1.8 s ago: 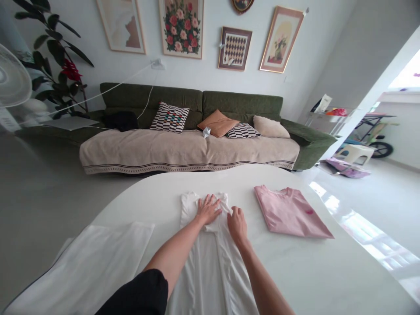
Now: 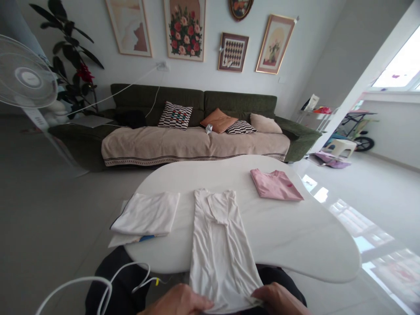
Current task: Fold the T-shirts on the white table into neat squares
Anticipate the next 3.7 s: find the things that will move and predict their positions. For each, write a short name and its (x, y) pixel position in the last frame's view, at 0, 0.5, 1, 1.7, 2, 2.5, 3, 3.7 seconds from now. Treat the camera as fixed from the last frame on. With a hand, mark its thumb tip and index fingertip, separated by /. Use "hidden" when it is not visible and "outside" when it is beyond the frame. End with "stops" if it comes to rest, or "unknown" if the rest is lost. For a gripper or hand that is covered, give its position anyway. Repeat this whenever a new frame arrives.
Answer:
white T-shirt with pink print: (220, 243) (218, 215) (219, 212) (217, 213) (219, 214) (226, 178) (223, 204) (226, 213)
left hand: (204, 307)/outside (209, 194)/(210, 196) (205, 192)/(204, 189) (207, 203)/(203, 194) (201, 198)/(198, 192) (207, 187)/(207, 182) (201, 202)/(203, 195) (216, 240)/(221, 238)

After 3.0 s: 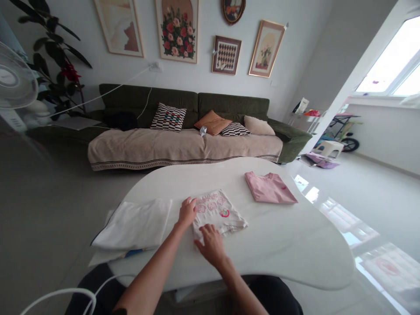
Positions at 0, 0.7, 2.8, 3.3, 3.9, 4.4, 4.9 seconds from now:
white T-shirt with pink print: (217, 214) (221, 223) (276, 183) (271, 187) stops
white number 7 jersey with navy trim: (136, 224) (136, 224) (136, 224) (136, 224) (136, 224) (134, 225) (176, 243)
left hand: (194, 209)/(197, 202) (210, 252)/(216, 248) (263, 179)/(257, 171) (261, 193)/(253, 181) (210, 229)/(211, 221) (159, 228)/(159, 230) (197, 245)/(201, 239)
right hand: (204, 239)/(203, 234) (247, 237)/(243, 241) (286, 178)/(284, 175) (285, 184)/(283, 179) (247, 191)/(248, 185) (200, 244)/(197, 240) (203, 232)/(195, 225)

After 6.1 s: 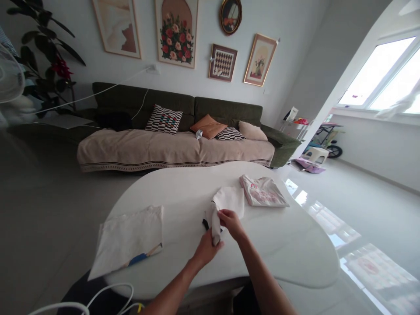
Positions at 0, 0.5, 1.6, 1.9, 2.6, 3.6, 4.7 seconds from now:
white number 7 jersey with navy trim: (223, 210) (203, 233) (218, 228) (217, 220) (216, 166) (208, 228) (210, 207)
left hand: (223, 241)/(220, 230) (205, 219)/(207, 217) (205, 261)/(204, 260) (203, 236)/(205, 238) (173, 141)/(178, 141) (239, 250)/(232, 231) (173, 143)/(172, 138)
right hand: (220, 211)/(218, 215) (212, 228)/(206, 217) (233, 261)/(235, 239) (237, 258)/(232, 244) (269, 167)/(264, 158) (239, 237)/(240, 234) (254, 162)/(253, 163)

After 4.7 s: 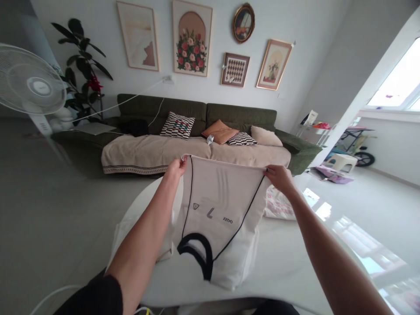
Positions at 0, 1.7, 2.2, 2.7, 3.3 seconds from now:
white number 7 jersey with navy trim: (220, 214) (218, 229) (218, 229) (211, 234) (220, 237)
right hand: (267, 170)/(266, 171) (210, 245)/(210, 231) (177, 276)/(183, 251) (182, 268)/(179, 271) (205, 267)/(205, 265)

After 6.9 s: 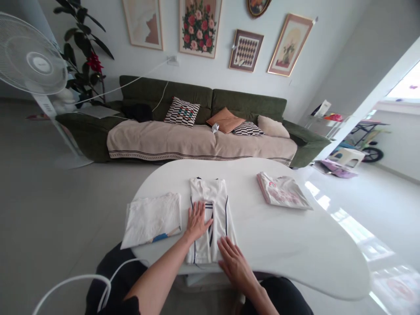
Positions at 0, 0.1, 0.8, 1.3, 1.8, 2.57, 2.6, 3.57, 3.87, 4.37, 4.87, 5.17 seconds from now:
white number 7 jersey with navy trim: (211, 220) (212, 222) (212, 231) (216, 226) (213, 218) (210, 217) (210, 218) (212, 222) (223, 211) (237, 226) stops
left hand: (211, 220)/(204, 205) (210, 225)/(205, 209) (187, 277)/(207, 264) (202, 215)/(206, 210) (199, 199)/(200, 196) (207, 207)/(203, 197) (207, 207)/(203, 196) (206, 220)/(209, 207) (233, 219)/(239, 205) (215, 208)/(216, 209) unknown
right hand: (223, 263)/(218, 244) (227, 261)/(218, 247) (235, 285)/(222, 268) (238, 218)/(230, 212) (226, 198)/(225, 195) (212, 209)/(216, 199) unknown

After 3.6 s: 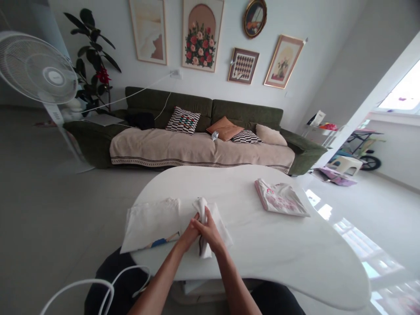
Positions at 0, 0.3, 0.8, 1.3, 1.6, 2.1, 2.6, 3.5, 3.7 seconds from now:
white number 7 jersey with navy trim: (210, 226) (220, 214) (235, 231) stops
left hand: (204, 223)/(207, 210) (229, 220)/(235, 208) (213, 212)/(215, 214) unknown

